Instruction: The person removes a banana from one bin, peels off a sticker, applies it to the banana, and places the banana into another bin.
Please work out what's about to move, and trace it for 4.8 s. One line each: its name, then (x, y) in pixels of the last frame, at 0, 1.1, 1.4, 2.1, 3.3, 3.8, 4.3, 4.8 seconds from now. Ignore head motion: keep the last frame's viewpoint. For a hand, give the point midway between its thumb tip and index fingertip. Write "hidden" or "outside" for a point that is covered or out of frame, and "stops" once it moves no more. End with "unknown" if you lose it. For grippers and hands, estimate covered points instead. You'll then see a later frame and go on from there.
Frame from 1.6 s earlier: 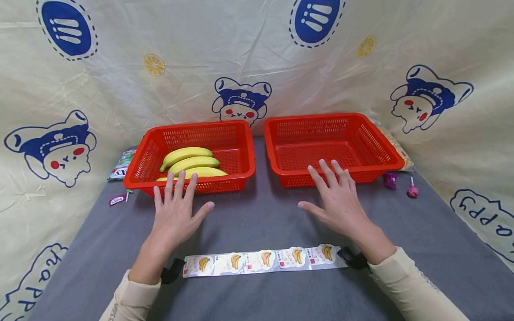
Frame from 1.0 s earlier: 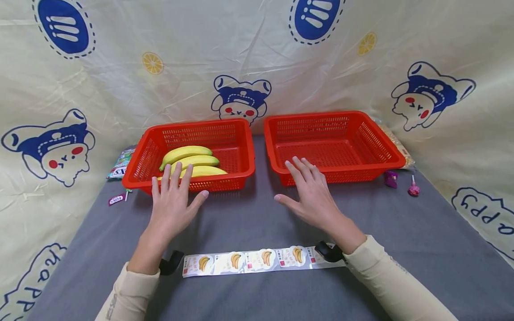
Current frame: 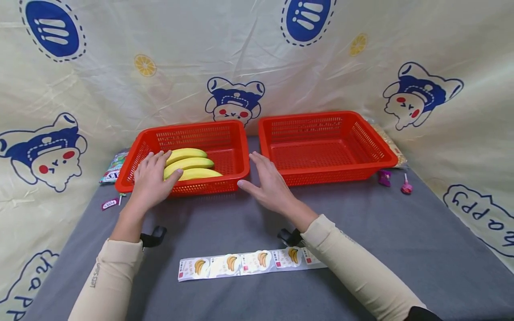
yellow banana: (166, 182) (166, 182) (166, 182) (171, 182) (184, 175) (180, 159) (174, 140) (192, 166)
left hand: (187, 162) (191, 163) (190, 174) (182, 183) (186, 176) (182, 159) (171, 145) (183, 173)

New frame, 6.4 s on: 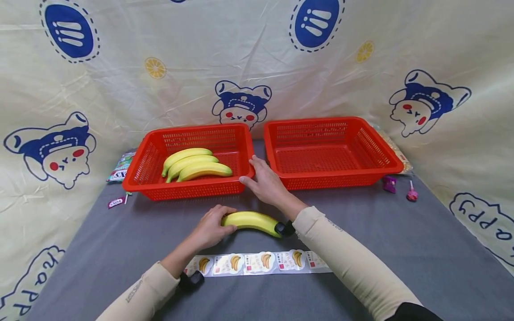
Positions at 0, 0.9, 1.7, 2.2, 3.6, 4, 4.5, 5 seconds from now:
yellow banana: (251, 219) (264, 215) stops
left hand: (245, 218) (258, 211) (299, 256) (307, 258) stops

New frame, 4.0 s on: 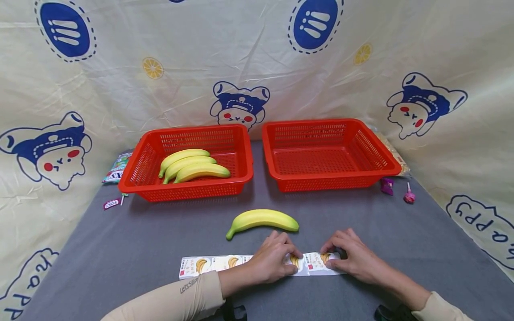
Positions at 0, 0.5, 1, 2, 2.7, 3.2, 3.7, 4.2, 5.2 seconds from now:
white banana-print sticker: (320, 260) (319, 260) (319, 261) (320, 262) (327, 255) (301, 236) (282, 233) (270, 217) (264, 215)
left hand: (308, 262) (308, 262) (308, 262) (308, 262) (308, 258) (300, 239) (282, 229) (268, 213) (262, 213)
right hand: (331, 256) (332, 256) (333, 256) (336, 256) (337, 248) (313, 234) (301, 231) (286, 213) (280, 213)

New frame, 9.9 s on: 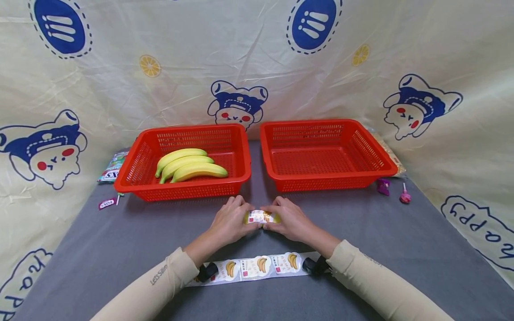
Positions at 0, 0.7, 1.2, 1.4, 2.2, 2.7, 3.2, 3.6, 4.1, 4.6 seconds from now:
left hand: (265, 217) (262, 217) (261, 218) (263, 219) (262, 219) (267, 219) (258, 221) (252, 223) stops
right hand: (271, 217) (272, 217) (274, 217) (272, 217) (270, 219) (273, 218) (272, 218) (274, 219) (316, 189) (337, 178)

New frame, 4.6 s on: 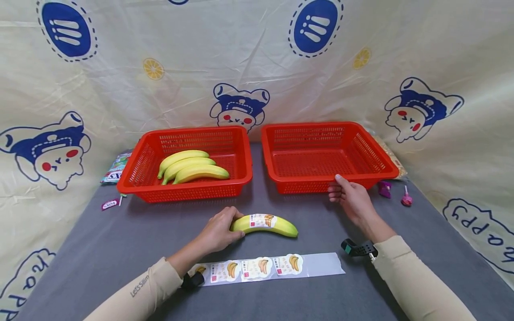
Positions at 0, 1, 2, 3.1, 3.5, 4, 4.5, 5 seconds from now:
yellow banana: (263, 221) (270, 208) (309, 146) (303, 171) (305, 173) stops
white banana-print sticker: (263, 220) (269, 207) (307, 144) (311, 171) stops
left hand: (253, 225) (258, 211) (295, 150) (303, 169) (303, 172) (307, 164) (303, 164) (287, 186)
right hand: (339, 180) (343, 179) (342, 180) (342, 181) (342, 181) (343, 180) (342, 180) (328, 191)

